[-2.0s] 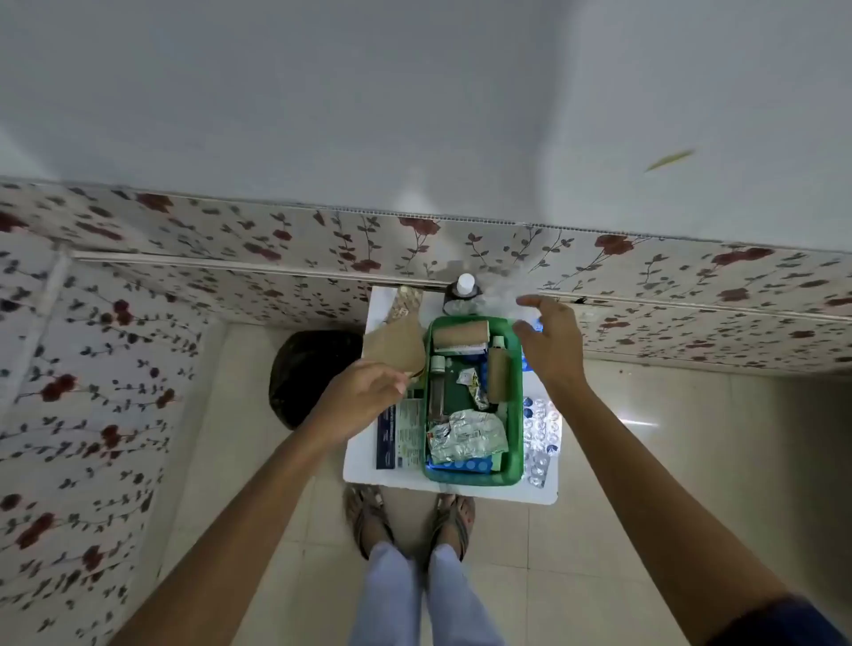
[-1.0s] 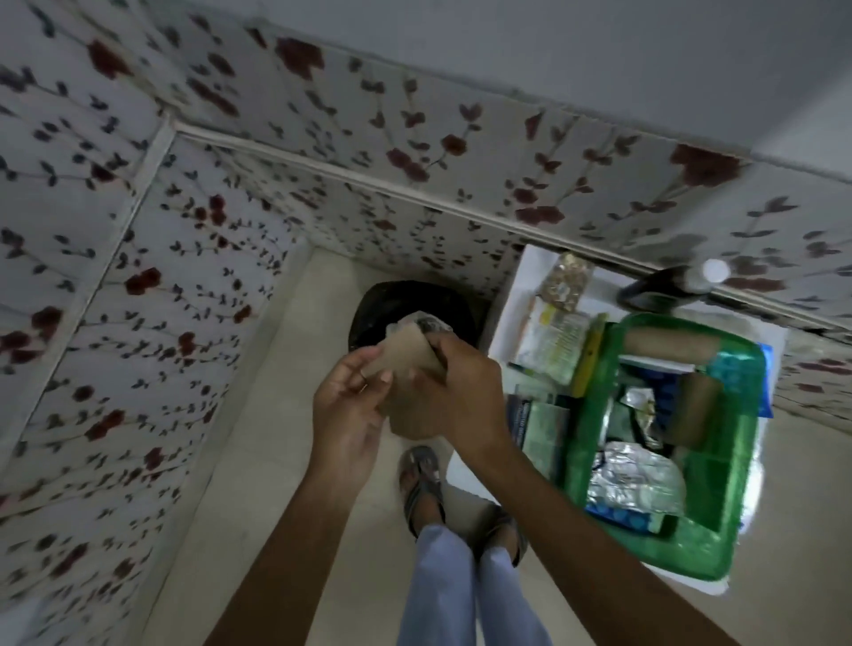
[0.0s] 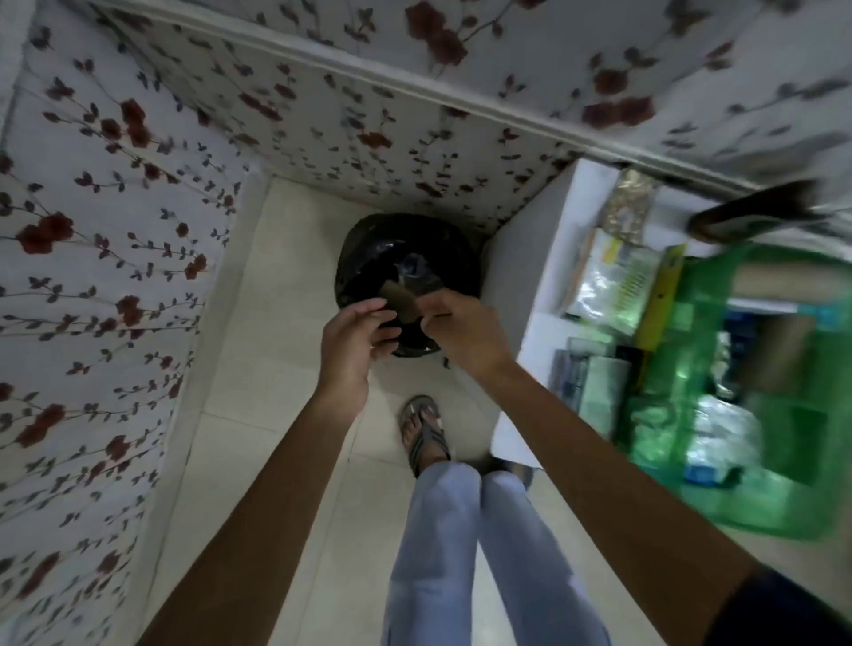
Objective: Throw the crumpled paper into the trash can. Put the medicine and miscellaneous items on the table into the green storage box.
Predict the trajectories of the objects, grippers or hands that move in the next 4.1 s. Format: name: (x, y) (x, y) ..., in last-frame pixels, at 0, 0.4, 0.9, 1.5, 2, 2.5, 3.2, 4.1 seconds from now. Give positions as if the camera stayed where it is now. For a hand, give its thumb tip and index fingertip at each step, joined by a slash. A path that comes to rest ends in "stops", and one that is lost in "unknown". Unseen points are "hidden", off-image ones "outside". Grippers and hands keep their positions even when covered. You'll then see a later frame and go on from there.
navy and white medicine packet: (591, 389) (591, 389) (597, 381) (623, 361) (695, 375) (661, 370) (707, 384) (797, 452)
silver blister packs: (849, 457) (849, 457) (849, 457) (847, 435) outside outside (782, 403) hidden
blue blister pack: outside outside outside outside outside outside outside (831, 306)
left hand: (380, 316)/(388, 303) (567, 385)/(577, 371) (597, 402)/(564, 391) (594, 359)/(596, 348) (668, 375)/(668, 355) (646, 369)/(630, 345) (684, 376)/(691, 360) (788, 394)/(817, 371)
right hand: (434, 318)/(420, 302) outside (805, 484)/(819, 478) (813, 442)/(808, 447) outside outside (755, 417)/(737, 405) (774, 330)/(838, 309)

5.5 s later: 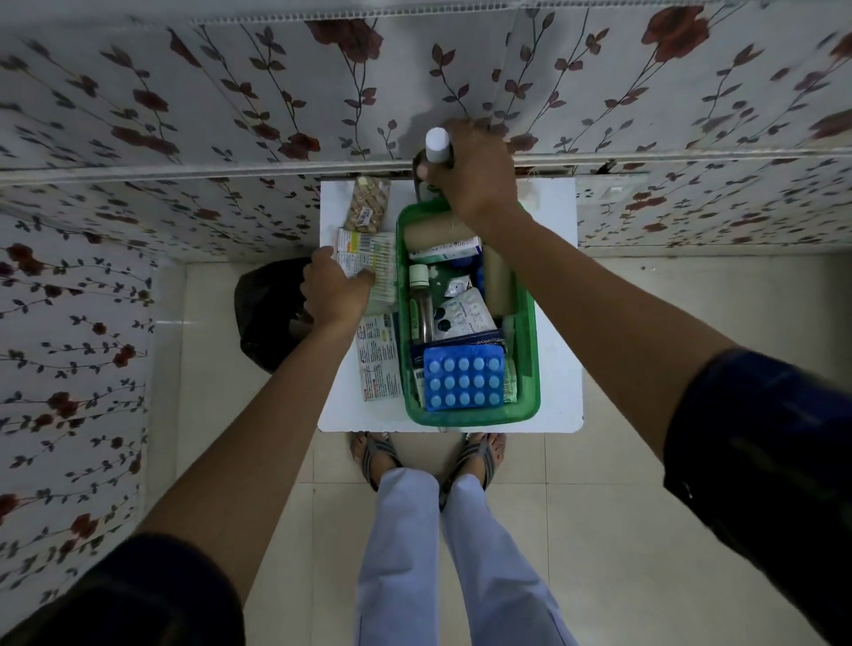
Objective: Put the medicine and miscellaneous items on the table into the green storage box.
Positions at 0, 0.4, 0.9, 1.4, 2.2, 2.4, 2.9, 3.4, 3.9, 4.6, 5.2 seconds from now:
navy and white medicine packet: (378, 356) (378, 356) (377, 356) (367, 345) (372, 297) (449, 337) (496, 351) (491, 357) stops
brown Dettol bottle: (433, 166) (444, 150) (457, 308) (461, 308) (450, 330) (442, 355) stops
cotton swab packet with yellow header: (369, 262) (369, 262) (369, 262) (369, 262) (369, 262) (369, 262) (369, 262) (365, 263) (348, 273) (471, 294) (464, 283)
white gauze roll: (527, 196) (527, 196) (527, 196) (527, 196) (527, 196) (527, 196) (527, 196) (502, 196) (569, 218) (563, 245) (478, 338)
left hand: (372, 266)/(331, 249) (354, 277)/(328, 272) (386, 342)/(336, 329) (375, 339)/(360, 358) (356, 286)/(359, 269) (432, 322)/(428, 307) (490, 324)/(466, 288) (387, 278)/(343, 262) (348, 282)/(335, 276) (443, 321)/(436, 271) (393, 272)/(405, 250)
right hand: (427, 159)/(442, 135) (448, 150)/(460, 115) (448, 261)/(470, 258) (466, 273)/(478, 262) (465, 318)/(463, 276) (531, 282)/(517, 265) (555, 244)/(547, 223) (522, 219)/(522, 198) (578, 240)/(573, 237) (572, 268)/(568, 257) (513, 356)/(510, 329)

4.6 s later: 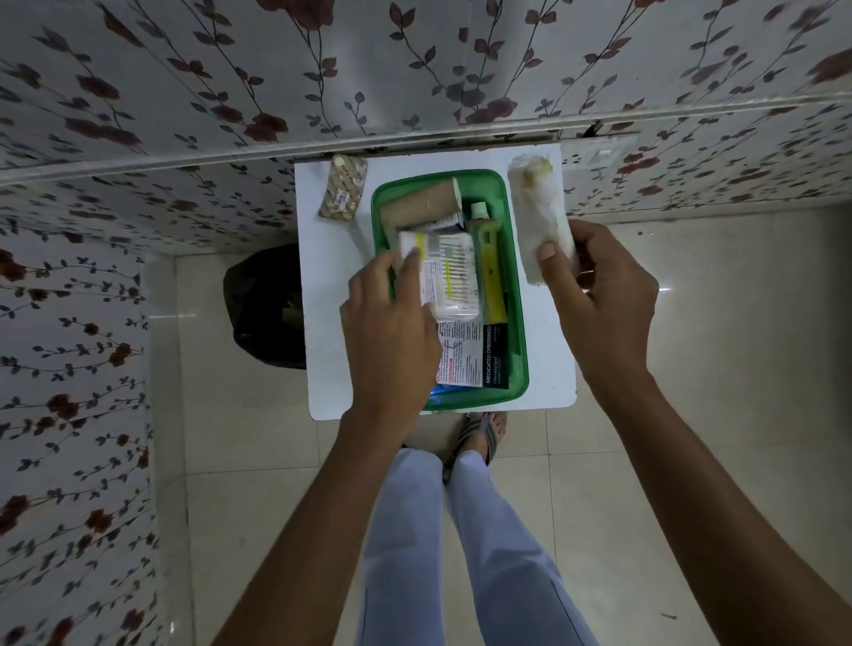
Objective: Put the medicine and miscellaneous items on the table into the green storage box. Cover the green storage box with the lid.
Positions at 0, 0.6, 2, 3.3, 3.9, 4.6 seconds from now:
white gauze roll: (541, 217) (459, 320) (466, 375) stops
gold blister pack: (342, 187) (342, 187) (347, 264) (334, 365) stops
green storage box: (449, 289) (449, 289) (449, 289) (449, 289) (396, 283) (411, 283)
green lid with yellow label: hidden hidden hidden hidden (485, 287) (460, 233)
left hand: (424, 304)/(414, 252) (368, 256)/(380, 233) (355, 297)/(352, 292) (393, 285)/(387, 292) (315, 293)/(318, 310) (350, 284)/(363, 282)
right hand: (552, 241)/(549, 229) (497, 337)/(493, 309) (469, 287)/(457, 272) (532, 259)/(537, 241) (493, 287)/(494, 270) (435, 289)/(471, 246)

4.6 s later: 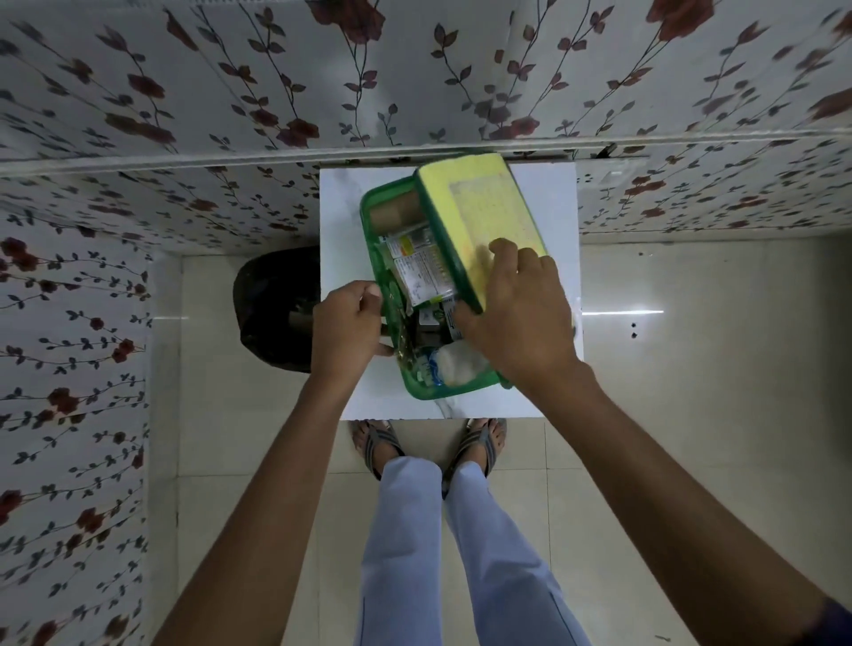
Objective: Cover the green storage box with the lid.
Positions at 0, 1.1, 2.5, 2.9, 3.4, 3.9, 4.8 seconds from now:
green storage box: (434, 286) (440, 289) (440, 289) (452, 285) (460, 285) (458, 283) (467, 292)
green lid with yellow label: (486, 240) (441, 278) (437, 280) (452, 278) (459, 279) (456, 275) (466, 286)
left hand: (375, 284)/(385, 284) (390, 283)/(376, 250) (391, 286)/(397, 278) (407, 282)/(407, 262) (402, 207)/(408, 205) (438, 292)/(419, 280) (439, 363)/(421, 330)
right hand: (459, 292)/(494, 253) (465, 287)/(508, 228) (464, 285)/(500, 230) (490, 302)/(517, 249) (481, 166)/(494, 169) (484, 280)/(505, 255) (497, 357)/(513, 325)

